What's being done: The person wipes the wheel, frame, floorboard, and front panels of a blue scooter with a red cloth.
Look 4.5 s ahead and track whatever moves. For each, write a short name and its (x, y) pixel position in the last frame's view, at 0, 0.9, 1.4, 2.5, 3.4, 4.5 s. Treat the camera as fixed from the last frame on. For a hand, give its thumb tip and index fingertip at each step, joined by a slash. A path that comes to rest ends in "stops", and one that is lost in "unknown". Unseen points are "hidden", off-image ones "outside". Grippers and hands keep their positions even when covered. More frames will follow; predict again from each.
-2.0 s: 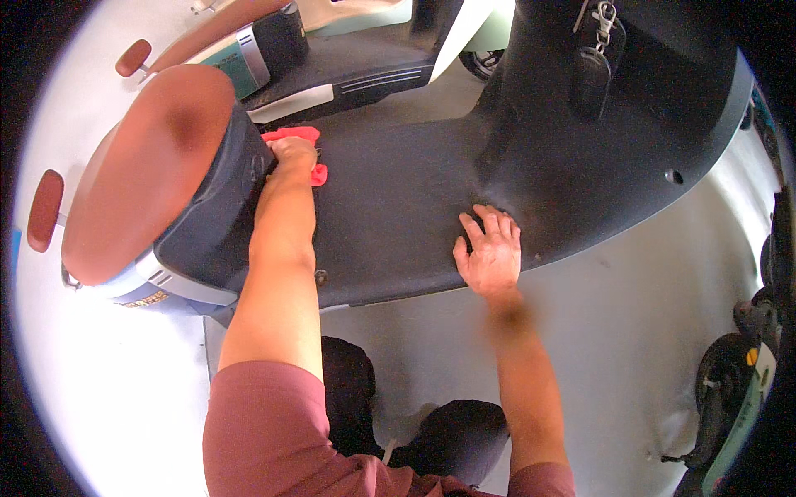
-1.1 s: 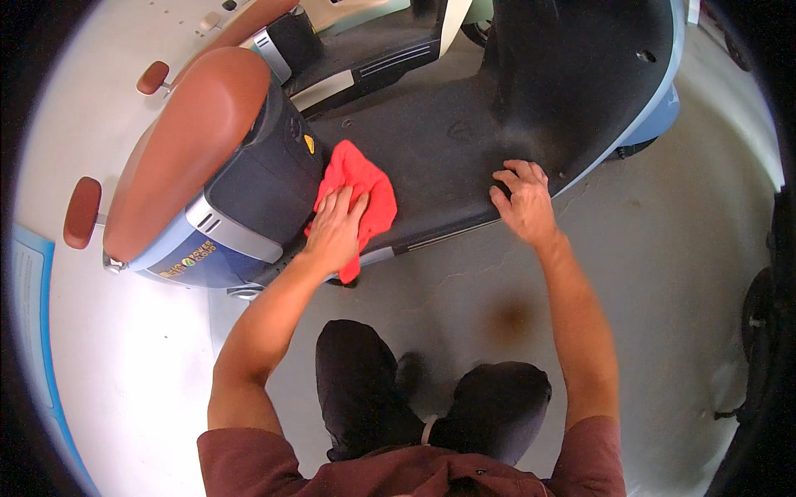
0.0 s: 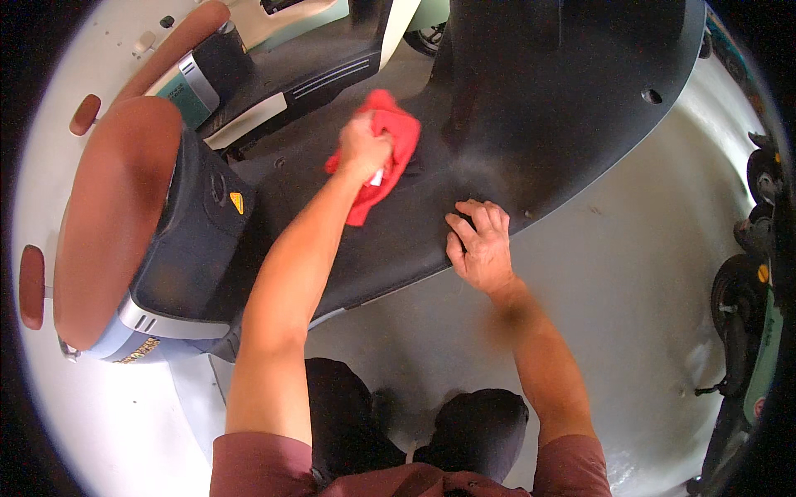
red cloth: (388, 149) (433, 131) (456, 155) (521, 279) (440, 111) (495, 101)
left hand: (383, 139)/(379, 119) (436, 139)/(442, 119) (463, 165)/(448, 123) (501, 287)/(515, 261) (436, 119)/(441, 103) (476, 145)/(491, 94)
right hand: (452, 235)/(450, 216) (455, 236)/(453, 217) (492, 312)/(492, 304) (503, 345)/(502, 339) (509, 356)/(509, 354) (508, 369)/(509, 361)

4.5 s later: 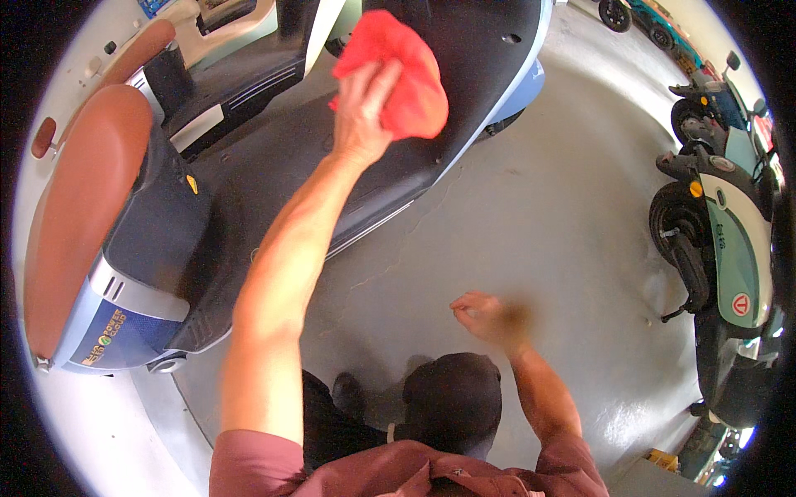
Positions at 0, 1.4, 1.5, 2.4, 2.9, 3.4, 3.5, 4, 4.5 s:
red cloth: (398, 75) (247, 304) (240, 310) (367, 153) (327, 183) (272, 139) (250, 158) (272, 203) (259, 144)
left hand: (388, 113)/(394, 68) (251, 326)/(245, 316) (249, 333)/(235, 324) (267, 304)/(246, 258) (270, 300)/(248, 252) (271, 296)/(251, 254) (269, 296)/(248, 253) (271, 300)/(249, 258) (268, 301)/(248, 261)
right hand: (459, 313)/(457, 306) (438, 310)/(436, 306) (431, 302)/(426, 297) (352, 170)/(364, 134) (331, 208)/(319, 173) (254, 150)/(261, 125) (237, 175)/(238, 148) (275, 223)/(258, 190) (248, 152)/(253, 132)

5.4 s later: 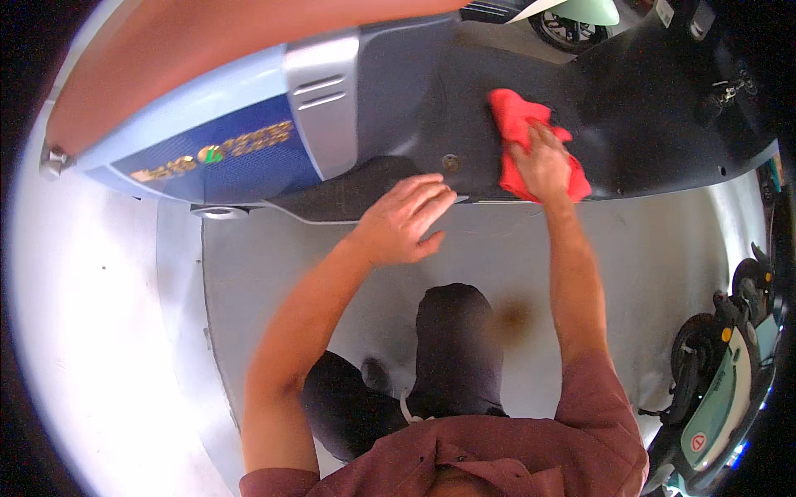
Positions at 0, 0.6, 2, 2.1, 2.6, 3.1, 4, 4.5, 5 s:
red cloth: (525, 139) (366, 204) (329, 214) (310, 216) (430, 180) (529, 211) (463, 199) (560, 193) (463, 181)
left hand: (435, 234)/(451, 195) (291, 274)/(277, 245) (297, 272)/(278, 232) (287, 267)/(261, 228) (347, 253)/(345, 208) (333, 289)/(339, 265) (349, 290)/(358, 267) (408, 277)/(416, 258) (397, 284)/(405, 265)
right hand: (515, 146)/(530, 123) (336, 209)/(351, 191) (320, 228)/(307, 202) (297, 232)/(287, 210) (421, 191)/(430, 161) (558, 199)/(551, 193) (491, 180)/(472, 173) (585, 191)/(591, 192) (449, 207)/(471, 181)

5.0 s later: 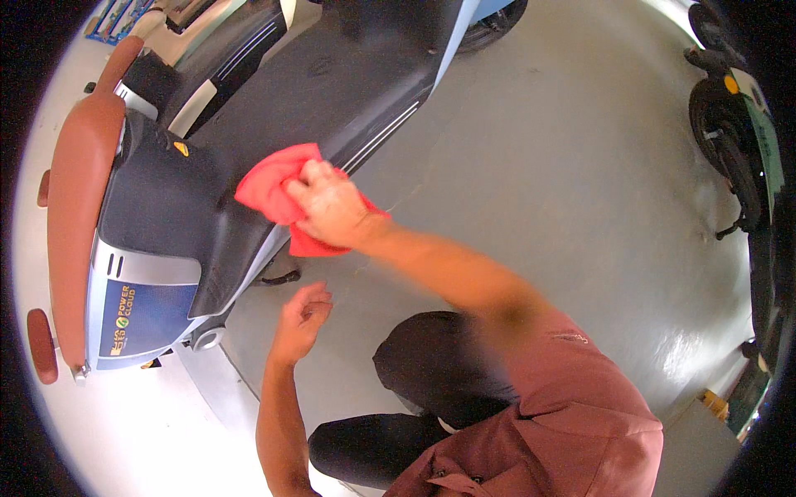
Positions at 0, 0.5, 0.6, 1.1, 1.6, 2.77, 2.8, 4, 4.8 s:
red cloth: (289, 193) (450, 94) (429, 91) (385, 126) (416, 121) (260, 314) (255, 322) (209, 332) (186, 335)
left hand: (325, 309)/(324, 287) (338, 300)/(339, 279) (341, 299)/(342, 277) (355, 277)/(356, 254) (354, 289)/(352, 268) (276, 350)/(264, 333) (269, 354)/(259, 338) (222, 322)/(212, 331) (196, 335)/(192, 336)
right hand: (303, 219)/(291, 188) (443, 87)/(460, 76) (431, 92)/(448, 79) (386, 148)/(399, 118) (438, 92)/(422, 97) (244, 297)/(243, 301) (240, 305)/(239, 309) (338, 341)/(326, 341) (337, 335)/(327, 337)

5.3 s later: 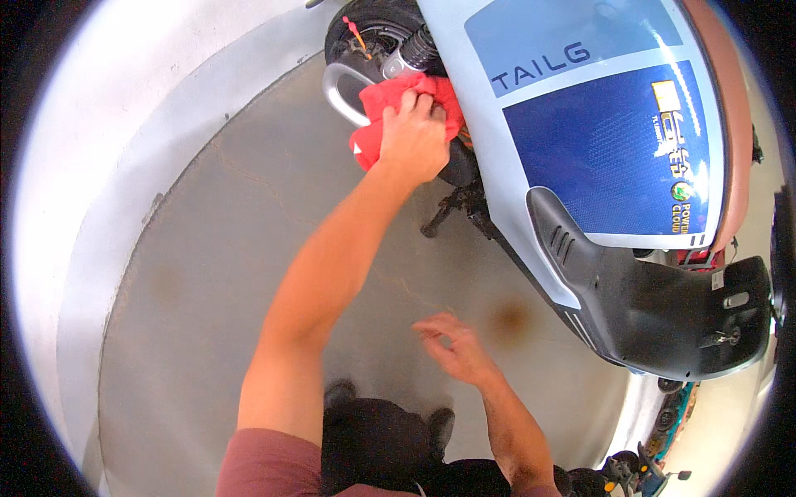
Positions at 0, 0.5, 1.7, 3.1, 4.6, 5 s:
red cloth: (400, 106) (420, 108) (406, 53) (403, 62) (385, 53) (409, 44)
left hand: (441, 137)/(435, 116) (431, 144)/(437, 113) (427, 61)/(417, 19) (419, 84)/(416, 40) (355, 28)/(360, 28) (429, 74)/(423, 45)
right hand: (427, 341)/(417, 327) (427, 352)/(419, 340) (418, 352)/(405, 339) (482, 164)/(467, 127) (428, 180)/(410, 138) (435, 190)/(424, 151)

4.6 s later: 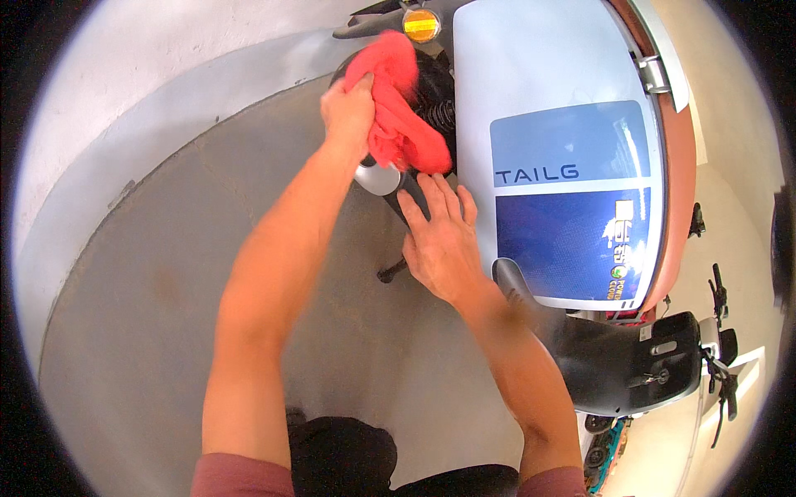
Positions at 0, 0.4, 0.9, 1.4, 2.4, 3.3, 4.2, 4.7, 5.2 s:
red cloth: (396, 109) (422, 110) (392, 139) (459, 29) (480, 164) (605, 105) (609, 234) (509, 275) (440, 235)
left hand: (378, 78)/(380, 77) (431, 142)/(434, 115) (384, 135)/(387, 110) (454, 33)/(456, 10) (475, 194)/(483, 160) (619, 162)/(624, 125) (593, 288)/(621, 271) (494, 312)/(519, 301) (455, 246)/(440, 218)
right hand: (414, 238)/(407, 199) (416, 247)/(414, 211) (413, 293)/(409, 266) (409, 300)/(400, 272) (419, 342)/(416, 318) (453, 366)/(455, 346) (471, 391)/(474, 377) (462, 401)/(462, 387) (449, 396)/(448, 380)

